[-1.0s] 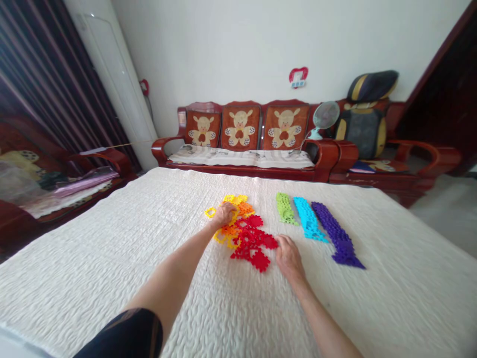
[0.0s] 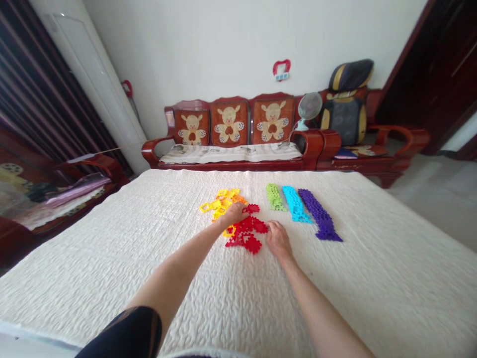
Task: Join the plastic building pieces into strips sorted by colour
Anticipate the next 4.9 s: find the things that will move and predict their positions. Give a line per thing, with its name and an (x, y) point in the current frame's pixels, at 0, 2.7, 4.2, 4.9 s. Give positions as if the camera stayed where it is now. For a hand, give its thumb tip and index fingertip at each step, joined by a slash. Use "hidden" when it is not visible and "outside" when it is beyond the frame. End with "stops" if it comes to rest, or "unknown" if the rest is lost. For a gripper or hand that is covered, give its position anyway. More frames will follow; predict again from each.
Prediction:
left hand: (249, 212)/(248, 208) (227, 216)/(221, 213) (231, 214)/(236, 211) (219, 217)/(226, 210)

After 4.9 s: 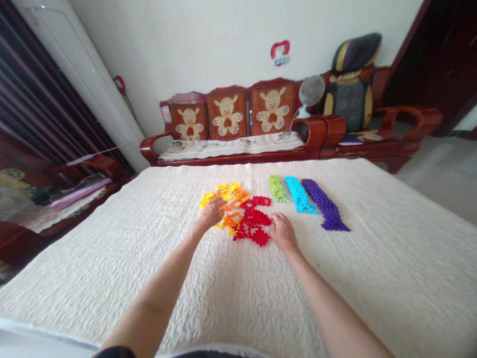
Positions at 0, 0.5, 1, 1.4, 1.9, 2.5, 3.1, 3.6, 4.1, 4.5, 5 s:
orange square frame piece: (230, 221) (231, 222) (226, 224) (224, 220) (228, 203) hidden hidden hidden hidden hidden hidden
left hand: (220, 212)/(228, 205) (228, 228)/(238, 223) (224, 228)/(231, 223) (224, 223)/(230, 220) (228, 206)/(232, 201) (234, 220)/(239, 221) (247, 249)/(246, 220) (259, 233)/(256, 207) (259, 229)/(256, 207) (259, 228)/(257, 206) (255, 220)/(255, 206)

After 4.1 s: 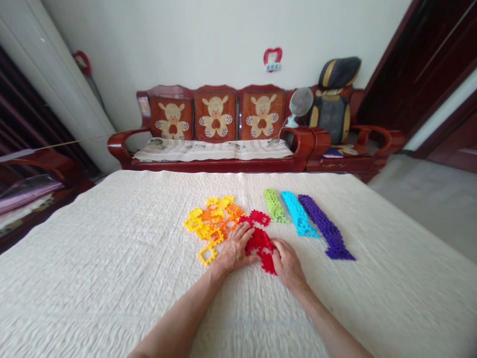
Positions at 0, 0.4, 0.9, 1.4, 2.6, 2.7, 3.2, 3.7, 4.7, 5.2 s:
red window-grid square piece: (262, 219) (262, 219) (262, 219) (262, 219) (260, 216) (260, 216) (255, 197) (256, 199) (254, 193) (254, 193)
pile of red building pieces: (260, 245) (260, 246) (258, 247) (256, 244) (252, 233) stops
left hand: (259, 257)/(254, 230) (258, 257)/(255, 229) (254, 247)/(254, 229) (242, 233)/(248, 225) stops
right hand: (277, 249)/(268, 241) (277, 250)/(269, 241) (275, 250)/(267, 242) (261, 277)/(261, 242) (264, 214)/(257, 214) (264, 214)/(258, 215) (261, 195)/(258, 196) (260, 201)/(259, 201) (261, 196)/(254, 189) (260, 221)/(252, 212)

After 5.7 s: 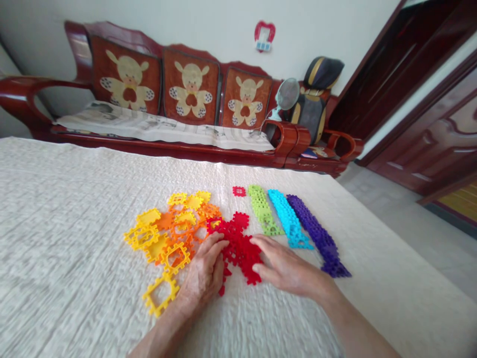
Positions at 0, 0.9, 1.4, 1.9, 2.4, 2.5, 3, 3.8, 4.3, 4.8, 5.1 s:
solid red square piece: (241, 220) (241, 220) (241, 220) (241, 220) (241, 220) (241, 220) (243, 207) (237, 193) stops
right hand: (257, 263)/(248, 239) (254, 259)/(242, 244) (275, 235)/(267, 228) (271, 233)/(267, 225) (263, 231)/(257, 224) (253, 230)/(245, 221) (250, 209)/(241, 207) (239, 198)/(235, 192) (241, 194)/(235, 186) (239, 196)/(233, 189) (237, 209)/(229, 199)

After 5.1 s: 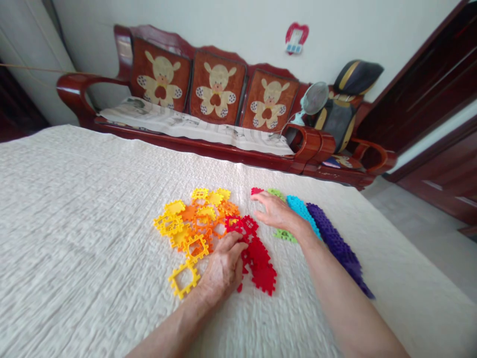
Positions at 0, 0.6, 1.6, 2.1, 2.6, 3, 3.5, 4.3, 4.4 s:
red openwork square piece: (248, 225) (254, 213) (258, 194) stops
red square frame piece: (233, 223) (233, 223) (233, 223) (233, 223) (233, 222) (236, 222) (241, 218) (254, 211) (254, 212)
left hand: (236, 254)/(251, 247) (235, 253)/(249, 246) (236, 253)/(250, 248) (235, 252)/(249, 246) (222, 240)/(231, 223) (228, 247)/(241, 231) stops
right hand: (257, 211)/(249, 200) (254, 214)/(247, 206) (259, 199)/(257, 192) (261, 198)/(256, 187) (242, 225)/(239, 214) (239, 226)/(234, 217) (247, 219)/(243, 213) (257, 218)/(250, 206) (256, 218)/(249, 207)

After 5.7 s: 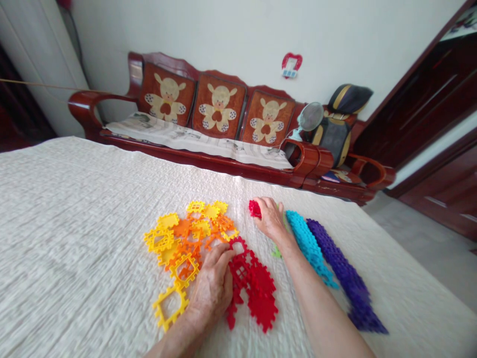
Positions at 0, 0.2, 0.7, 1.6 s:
red square frame piece: (238, 247) (238, 247) (239, 247) (245, 229)
left hand: (223, 268)/(238, 253) (223, 267)/(237, 252) (222, 264)/(232, 244) (222, 267)/(234, 247)
right hand: (258, 214)/(254, 200) (256, 217)/(252, 204) (242, 245)/(240, 238) (255, 235)/(238, 224)

